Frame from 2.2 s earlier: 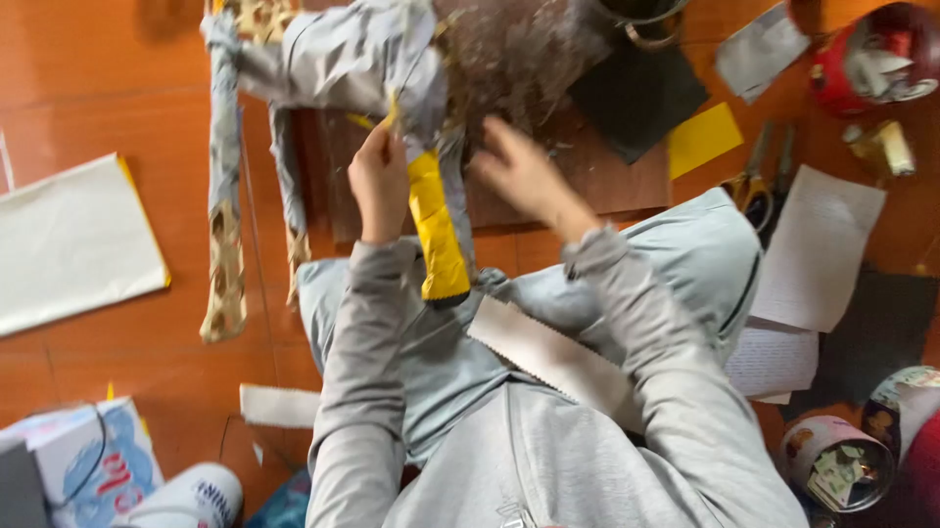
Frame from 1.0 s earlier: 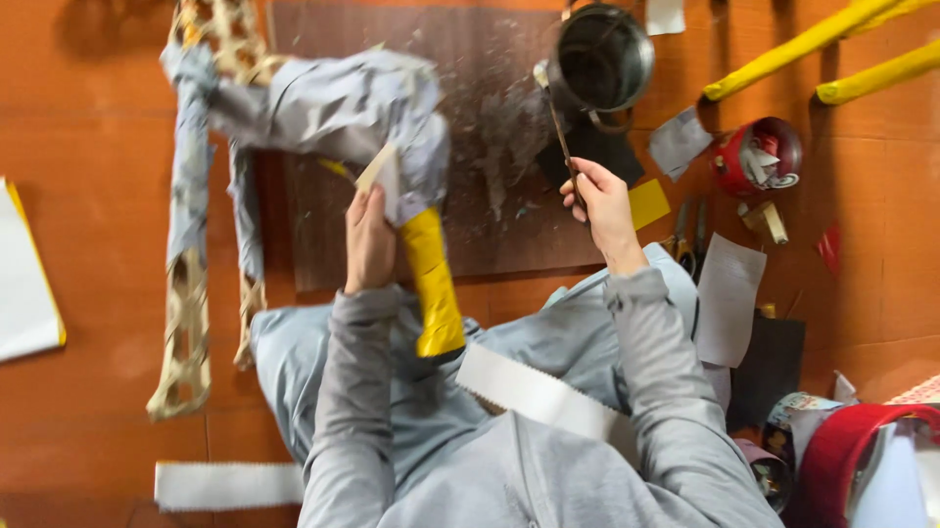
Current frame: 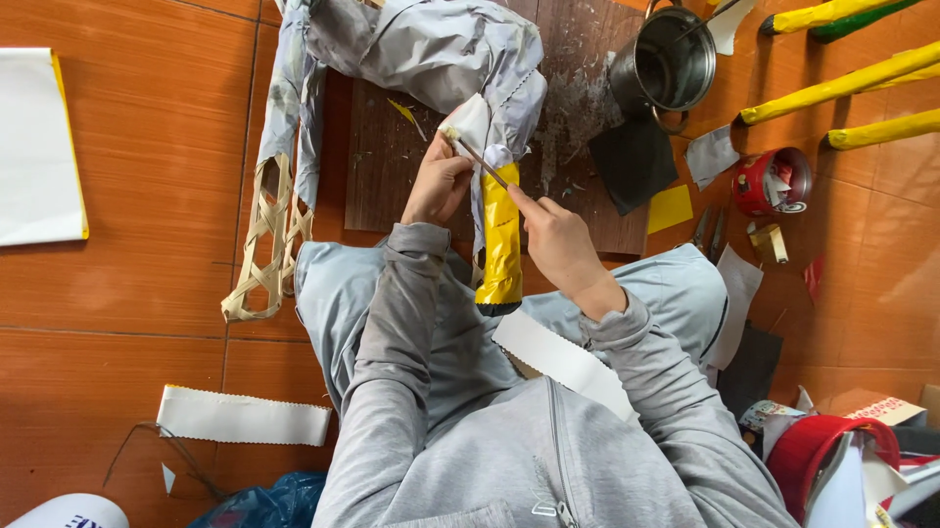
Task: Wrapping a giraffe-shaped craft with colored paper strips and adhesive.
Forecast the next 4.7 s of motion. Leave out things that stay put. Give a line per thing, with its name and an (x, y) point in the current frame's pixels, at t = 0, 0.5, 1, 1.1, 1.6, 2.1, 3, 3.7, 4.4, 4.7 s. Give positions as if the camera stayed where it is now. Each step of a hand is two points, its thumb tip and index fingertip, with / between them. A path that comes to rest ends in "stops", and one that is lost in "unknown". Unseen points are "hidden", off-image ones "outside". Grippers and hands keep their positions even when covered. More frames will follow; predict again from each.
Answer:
paper-covered bamboo giraffe: (419, 56) (414, 53) (420, 53) (423, 50) (431, 45) (416, 38) (413, 46) (429, 45) stops
thin glue stick: (485, 166) (505, 184) (573, 139) (674, 73) (678, 87) stops
yellow paper strip with white back: (496, 205) (493, 204) (497, 199) (500, 198) (507, 189) (499, 188) (496, 181) (505, 175) stops
left hand: (474, 159)/(469, 110) (475, 166)/(470, 104) (470, 164)/(476, 110) (466, 154)/(477, 108) (439, 120)/(496, 112) (424, 113)/(481, 94) (430, 118)/(455, 90) (514, 181)/(501, 157) stops
right hand: (532, 220)/(511, 186) (555, 228)/(530, 201) (627, 220)/(618, 207) (690, 147)/(681, 126) (500, 152)/(519, 135) (497, 140)/(533, 85) (501, 119)/(515, 124) (550, 115)/(550, 130) (522, 119)/(532, 118) (492, 99)/(563, 47)

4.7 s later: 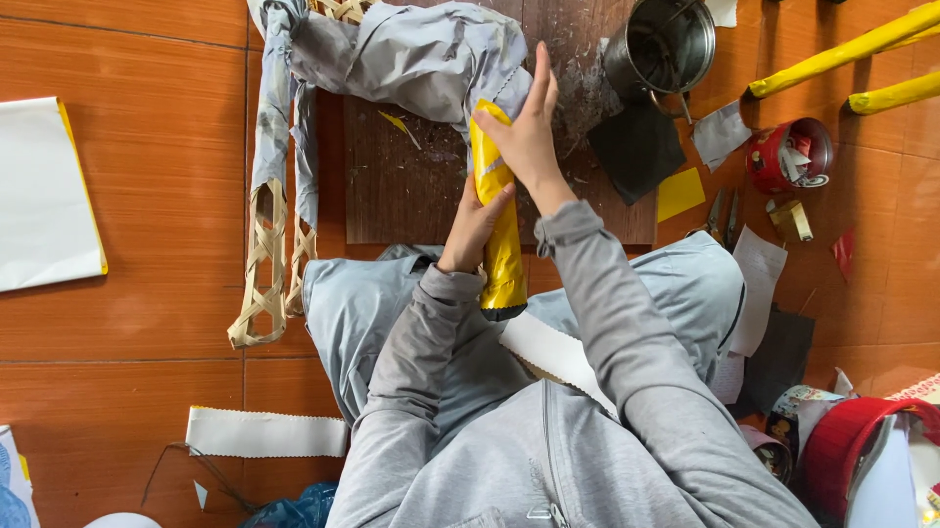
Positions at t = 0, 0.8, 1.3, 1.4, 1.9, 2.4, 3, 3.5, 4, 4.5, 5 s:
paper-covered bamboo giraffe: (408, 62) (388, 109) (522, 122) (533, 118) (526, 72) (527, 60) (527, 60) (547, 60) (559, 76) (600, 178) (600, 178)
black paper sheet: (636, 151) (636, 151) (636, 151) (636, 151) (636, 151) (636, 151) (635, 151) (644, 176) (658, 192) (612, 297) (506, 306)
yellow paper strip with white back: (493, 183) (472, 212) (614, 169) (617, 165) (613, 143) (622, 137) stops
left hand: (509, 188)/(497, 165) (185, 384)/(138, 367) (410, 252)/(400, 227) (432, 260)/(409, 230) (475, 318)/(471, 308) (471, 315)/(469, 311) (456, 293)/(454, 289) (416, 258)/(406, 233) (426, 235)/(407, 207) (487, 335)/(459, 292) (426, 308)/(432, 293)
right hand: (480, 106)/(549, 46) (487, 280)/(450, 252) (636, 184)/(601, 165) (632, 196)/(607, 166) (566, 196)/(633, 152) (584, 187)/(599, 181) (599, 185)/(600, 179) (619, 195)/(616, 194) (636, 202)/(633, 209) (539, 301)/(540, 300) (525, 285)/(518, 275)

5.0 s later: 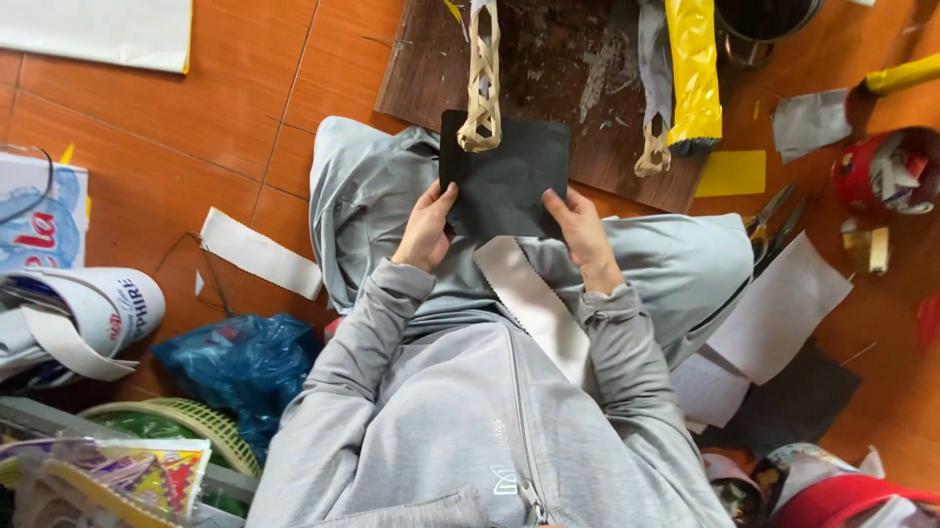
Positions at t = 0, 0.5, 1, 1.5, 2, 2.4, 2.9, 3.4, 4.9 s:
paper-covered bamboo giraffe: (587, 22) (587, 22) (587, 22) outside outside outside outside outside outside
black paper sheet: (505, 176) (495, 195) (463, 130) (473, 103) (498, 109) (509, 117) (470, 103) (476, 114) (473, 120)
left hand: (452, 185)/(464, 177) (451, 188)/(474, 195) (441, 165)/(463, 144) (479, 115)/(463, 98) (503, 92)/(497, 74) (500, 94)/(495, 76) (469, 63)/(494, 67) (489, 83)/(497, 80) (485, 102)/(491, 100)
right hand: (548, 194)/(547, 186) (545, 203)/(546, 188) (512, 142)/(514, 134) (500, 104)/(511, 89) (547, 91)/(540, 91) (469, 146)/(469, 126) (484, 52)/(535, 14) (451, 24)/outside outside

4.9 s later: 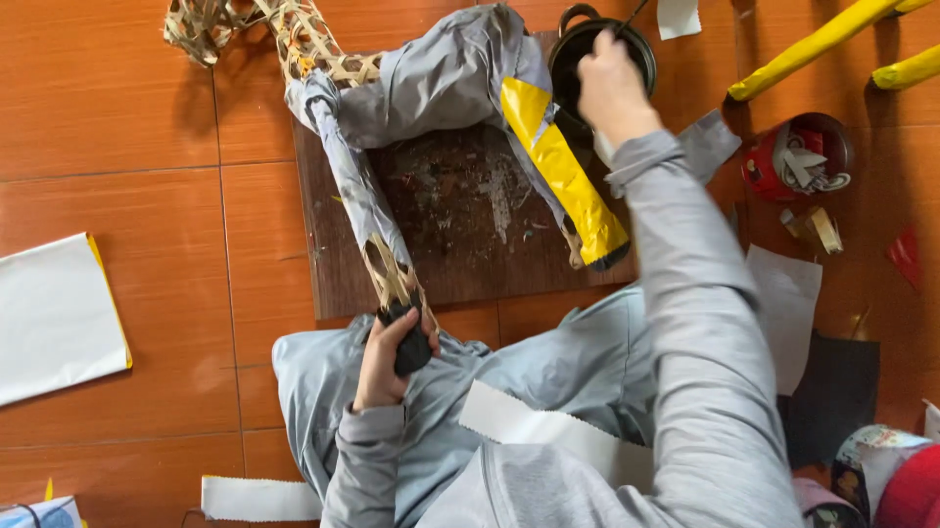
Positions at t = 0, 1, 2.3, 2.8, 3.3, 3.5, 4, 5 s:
paper-covered bamboo giraffe: (433, 88) (430, 146) (438, 157) (435, 158) (423, 161) (433, 158) (435, 172) (442, 188)
black paper sheet: (408, 345) (422, 335) (440, 349) (434, 354) (435, 363) (439, 369) (448, 382) (431, 393)
long yellow paper strip with white back: (605, 150) (556, 323) (502, 299) (511, 302) (489, 285) (492, 289) (487, 326) (458, 289)
left hand: (413, 310)/(418, 299) (416, 298)/(425, 296) (397, 336)/(405, 338) (413, 335)/(397, 315) (434, 336)/(399, 304) (440, 335)/(398, 304) (447, 367)/(383, 323) (432, 334)/(410, 311)
right hand: (596, 78)/(594, 71) (479, 305)/(461, 279) (469, 317)/(463, 308) (452, 321)/(455, 299) (487, 324)/(477, 346) (451, 331)/(451, 307) (415, 327)/(405, 307) (442, 318)/(432, 315)

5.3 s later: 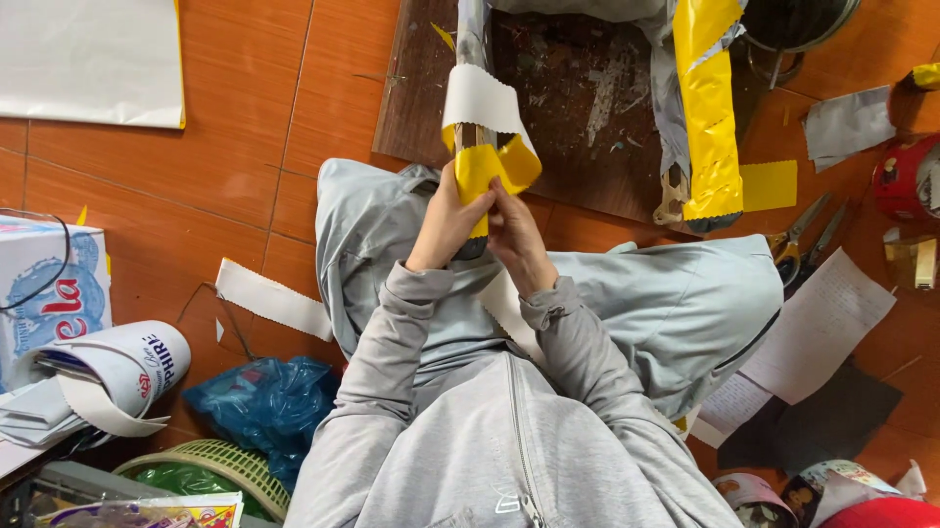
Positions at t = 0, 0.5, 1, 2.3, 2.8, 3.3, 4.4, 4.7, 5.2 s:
paper-covered bamboo giraffe: (573, 12) outside outside outside outside outside outside outside outside
black paper sheet: (472, 248) (474, 247) (469, 245) (464, 255) (436, 239) (446, 251) (434, 243) (447, 250) (458, 258)
long yellow paper strip with white back: (499, 147) (461, 137) (411, 111) (458, 159) (360, 85) (494, 90) (430, 28) (495, 55) (460, 136)
left hand: (490, 192)/(466, 158) (492, 199)/(446, 137) (370, 111)/(290, 83) (476, 159)/(445, 116) (402, 44)/outside (471, 119)/(459, 94) (458, 17)/outside (467, 81)/(438, 41) (473, 94)/(456, 62)
right hand: (500, 180)/(487, 182) (460, 150)/(451, 148) (454, 147)/(460, 132) (447, 130)/(444, 125) (422, 125)/(462, 62) (495, 117)/(482, 117) (437, 72)/(459, 54) (489, 71)/(477, 71) (452, 47)/(447, 67)

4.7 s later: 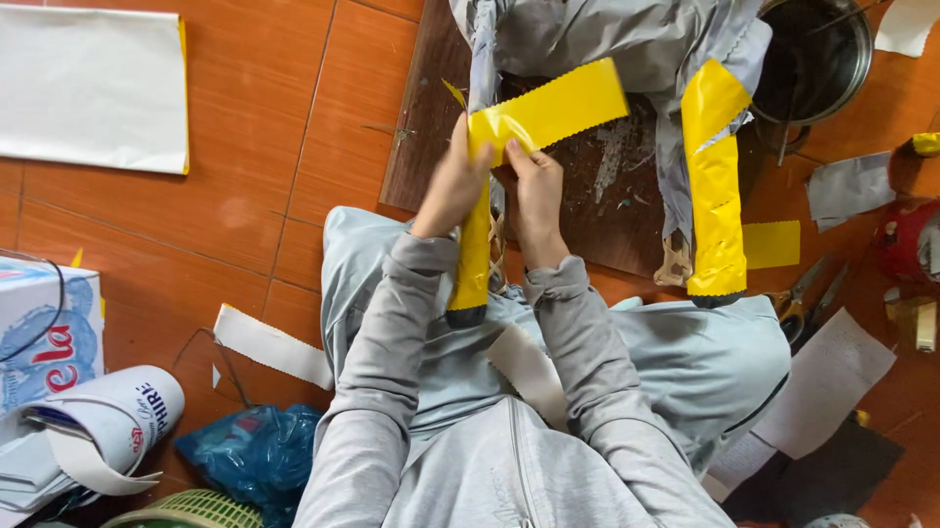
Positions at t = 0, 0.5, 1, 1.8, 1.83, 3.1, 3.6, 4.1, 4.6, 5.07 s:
paper-covered bamboo giraffe: (602, 41) (607, 41) (626, 45) (598, 65) (599, 63) (585, 22) (593, 27) (575, 33) (584, 42) (573, 41)
thin glue stick: (790, 117) (790, 117) (790, 117) (796, 107) (799, 108) (514, 131) (522, 97) (683, 139) (728, 129) (728, 129)
black paper sheet: (466, 315) (476, 321) (490, 335) (480, 336) (480, 335) (472, 295) (471, 296) (469, 299) (479, 306) (479, 307)
long yellow paper strip with white back: (521, 125) (481, 199) (493, 201) (480, 241) (480, 239) (478, 180) (479, 182) (470, 193) (476, 196) (480, 188)
left hand: (491, 148)/(464, 108) (495, 158)/(479, 125) (468, 122)/(416, 68) (492, 137)/(473, 75) (493, 137)/(473, 76) (472, 95)/(451, 36) (475, 97)/(450, 43) (467, 102)/(442, 46) (475, 84)/(473, 59) (460, 74)/(477, 56)
right hand: (516, 141)/(503, 140) (477, 115)/(471, 131) (486, 104)/(478, 103) (778, 149)/(796, 126) (787, 156)/(803, 131) (544, 185)/(543, 172) (559, 141)/(558, 126) (710, 132)/(711, 104) (525, 162)/(524, 168) (506, 115)/(508, 119)

